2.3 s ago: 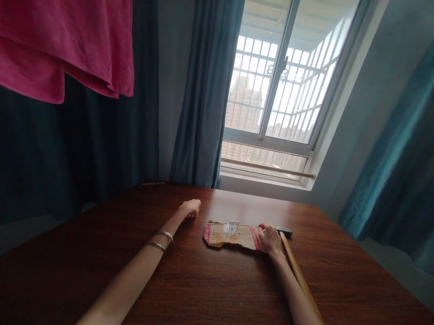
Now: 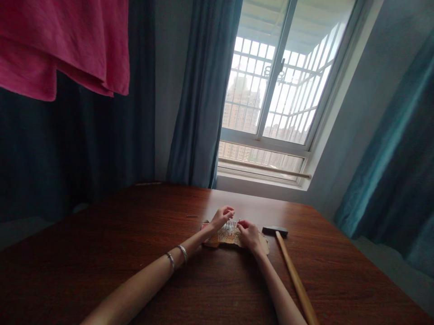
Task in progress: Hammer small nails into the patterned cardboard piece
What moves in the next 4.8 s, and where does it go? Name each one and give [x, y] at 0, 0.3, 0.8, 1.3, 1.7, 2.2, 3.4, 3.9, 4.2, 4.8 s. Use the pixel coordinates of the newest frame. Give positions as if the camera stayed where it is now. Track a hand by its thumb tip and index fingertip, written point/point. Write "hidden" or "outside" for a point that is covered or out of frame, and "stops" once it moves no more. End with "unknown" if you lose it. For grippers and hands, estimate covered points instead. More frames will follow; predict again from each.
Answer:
wooden-handled hammer: [287, 257] [287, 257] [287, 257] [287, 257] [286, 254] [264, 240] [256, 242] [281, 248] [282, 251] [280, 253]
left hand: [234, 212]/[235, 212] [237, 219]/[237, 216] [238, 225]/[237, 224] [236, 225]/[237, 224] [236, 224]/[237, 224] [236, 225]/[237, 225] [236, 225]/[237, 226] [235, 226]/[237, 225] [235, 226]/[237, 225] [236, 218]/[236, 217]
right hand: [238, 224]/[236, 225] [238, 226]/[234, 227] [238, 228]/[234, 228] [279, 244]/[279, 238] [289, 264]/[291, 268] [267, 243]/[266, 255] [258, 240]/[255, 253] [278, 250]/[276, 252] [281, 254]/[278, 252] [281, 260]/[278, 255]

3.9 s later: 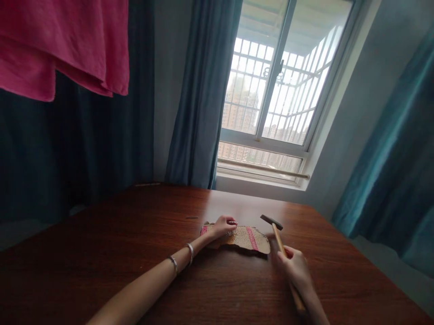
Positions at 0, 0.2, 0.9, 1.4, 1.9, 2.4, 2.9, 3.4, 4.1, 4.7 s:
small metal nail: [192, 218] [192, 218] [192, 218] hidden hidden hidden [226, 218] [238, 222] [239, 226] [239, 228]
left hand: [236, 226]/[237, 226] [236, 226]/[237, 226] [236, 219]/[237, 218] [204, 212]/[200, 216] [194, 218]/[196, 217] [195, 218]/[197, 218] [226, 212]/[225, 215] unknown
right hand: [279, 250]/[277, 252] [282, 255]/[279, 252] [282, 260]/[279, 255] [279, 254]/[278, 248] [250, 222]/[248, 220] [251, 228]/[249, 227] [245, 223]/[239, 218] [243, 223]/[239, 222] [241, 226]/[238, 224] [241, 227]/[237, 226]

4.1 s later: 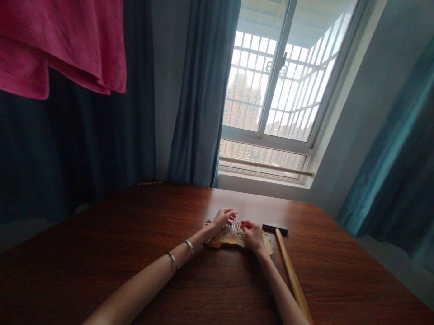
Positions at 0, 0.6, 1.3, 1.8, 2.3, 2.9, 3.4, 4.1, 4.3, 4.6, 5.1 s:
wooden-handled hammer: [285, 255] [285, 255] [285, 255] [285, 255] [278, 249] [263, 249] [263, 250] [268, 250] [280, 251] [286, 253] [286, 254]
left hand: [237, 212]/[238, 215] [242, 223]/[240, 219] [240, 225]/[241, 224] [240, 226]/[241, 225] [239, 226]/[241, 225] [240, 227]/[240, 226] [240, 227]/[240, 227] [240, 228]/[240, 227] [239, 228]/[240, 227] [239, 227]/[240, 226] [241, 225]/[239, 212]
right hand: [243, 225]/[239, 223] [243, 226]/[239, 225] [247, 228]/[244, 226] [288, 271]/[290, 270] [282, 260]/[278, 260] [268, 255]/[262, 262] [268, 254]/[262, 263] [271, 256]/[267, 256] [278, 257]/[278, 253] [286, 262]/[285, 258] [288, 266]/[287, 259]

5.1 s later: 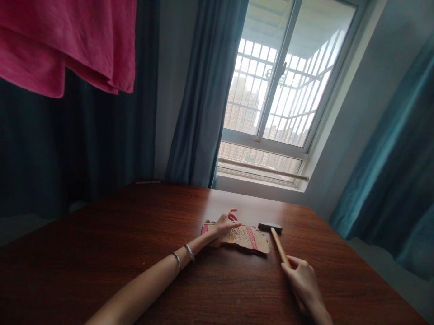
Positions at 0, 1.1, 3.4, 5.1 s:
wooden-handled hammer: [282, 253] [283, 255] [283, 255] [243, 236]
patterned cardboard piece: [237, 237] [234, 236] [299, 234] [307, 249]
left hand: [240, 224]/[239, 212] [227, 239]/[230, 225] [234, 222]/[232, 214] unknown
right hand: [285, 264]/[283, 258] [242, 229]/[240, 222] [307, 232]/[303, 232] [246, 218]/[246, 222]

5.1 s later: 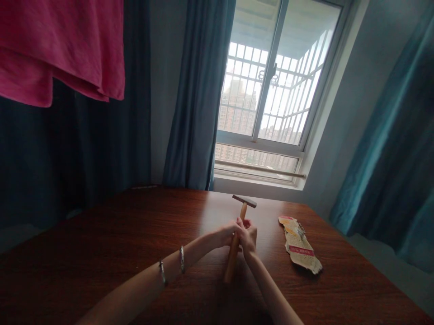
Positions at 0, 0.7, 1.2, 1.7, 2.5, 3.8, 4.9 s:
wooden-handled hammer: [237, 236] [206, 202] [174, 201] [171, 204] [171, 203] [174, 200] [163, 211]
patterned cardboard piece: [298, 244] [298, 244] [296, 242] [294, 241] [237, 235] [191, 244] [188, 248]
right hand: [239, 217]/[240, 222] [291, 216]/[291, 218] unknown

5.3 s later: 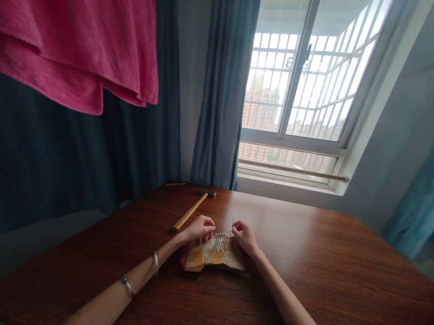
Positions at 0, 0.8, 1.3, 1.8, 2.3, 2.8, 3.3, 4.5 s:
small metal nail: [233, 223] [229, 232] stops
small metal nail: [216, 240] [216, 240] [217, 240] [216, 235] [209, 229] [210, 230] hidden hidden
small metal nail: [224, 240] [224, 240] [224, 240] [224, 240] [224, 240] [224, 240] [224, 240] [230, 232]
small metal nail: hidden hidden hidden hidden [218, 242] [218, 242] [220, 240] [212, 228]
left hand: [216, 227]/[215, 230] [211, 225]/[210, 229] [216, 242]/[216, 243] [217, 237]/[216, 241] [210, 227]/[207, 228] [210, 229]/[207, 231] [219, 242]/[221, 242] [213, 225]/[208, 227]
right hand: [234, 228]/[231, 229] [237, 232]/[232, 230] [228, 243]/[226, 241] [229, 236]/[228, 236] [235, 234]/[231, 236] [235, 234]/[231, 232] [225, 242]/[223, 242] [234, 233]/[229, 233]

